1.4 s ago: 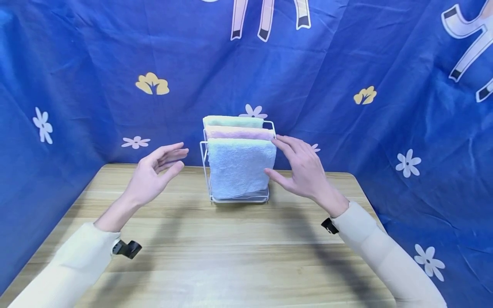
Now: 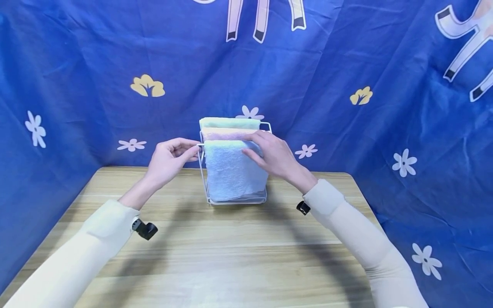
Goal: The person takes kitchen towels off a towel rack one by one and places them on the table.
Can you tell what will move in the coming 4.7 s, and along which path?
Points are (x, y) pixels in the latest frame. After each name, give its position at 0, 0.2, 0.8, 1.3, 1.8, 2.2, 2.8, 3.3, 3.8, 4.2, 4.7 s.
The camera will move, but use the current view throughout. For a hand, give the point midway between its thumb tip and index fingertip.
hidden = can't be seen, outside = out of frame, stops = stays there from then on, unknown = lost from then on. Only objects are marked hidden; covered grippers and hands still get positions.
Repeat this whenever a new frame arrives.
light blue towel: (236, 170) (236, 170) (236, 170) (237, 169) (238, 164) (241, 165) (242, 175) (246, 179) (251, 202) (255, 210) (245, 234)
right hand: (229, 145) (228, 145) (228, 147) (228, 146) (233, 138) (237, 139) (240, 151) (246, 163) (250, 177) (252, 190) (242, 211)

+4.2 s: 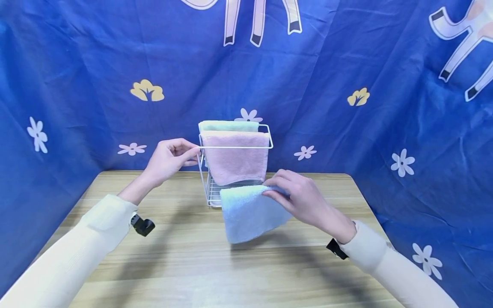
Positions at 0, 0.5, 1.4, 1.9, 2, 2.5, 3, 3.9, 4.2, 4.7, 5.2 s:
light blue towel: (253, 211) (244, 235) (210, 272) (199, 281) (198, 279) (199, 267) (200, 263) (195, 257) (188, 255) (182, 254) (181, 253)
right hand: (251, 192) (241, 212) (204, 250) (190, 258) (190, 255) (192, 236) (192, 227) (189, 222) (184, 221) (180, 221) (179, 217)

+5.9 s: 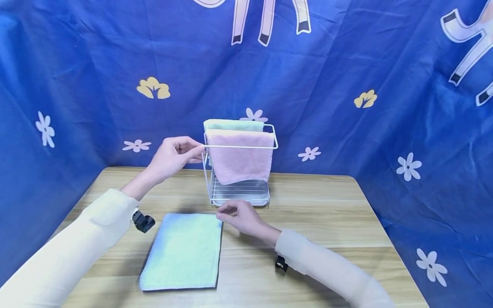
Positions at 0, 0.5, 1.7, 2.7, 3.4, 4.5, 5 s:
right hand: (203, 215) (209, 213) (219, 187) (221, 151) (226, 135) stops

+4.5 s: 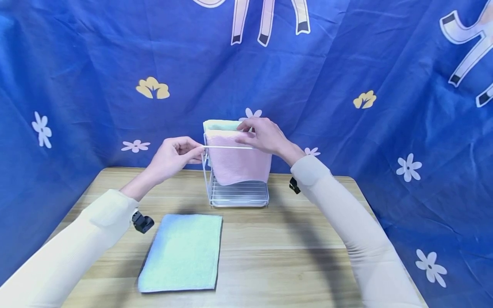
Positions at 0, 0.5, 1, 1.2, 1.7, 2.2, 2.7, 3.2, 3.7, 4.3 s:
pink towel: (240, 157) (240, 157) (239, 158) (240, 158) (240, 155) (240, 153) (241, 149) (243, 141) (244, 137) (251, 133)
right hand: (223, 136) (223, 137) (224, 136) (224, 136) (226, 135) (226, 130) (231, 126) (237, 118) (242, 115) (251, 118)

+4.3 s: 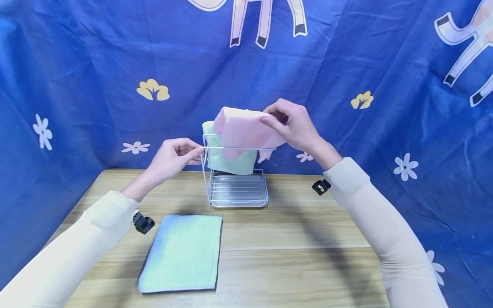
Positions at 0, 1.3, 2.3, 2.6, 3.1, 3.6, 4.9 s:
pink towel: (250, 133) (259, 143) (274, 208) (269, 210) (268, 239) (267, 250) (264, 258)
right hand: (249, 119) (267, 143) (266, 173) (262, 194) (258, 219) (257, 233) (251, 231)

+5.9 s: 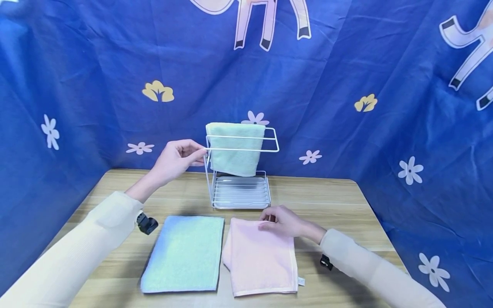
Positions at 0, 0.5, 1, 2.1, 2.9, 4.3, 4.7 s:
right hand: (246, 228) (243, 230) (244, 230) (245, 199) (244, 158) (227, 124) (224, 126)

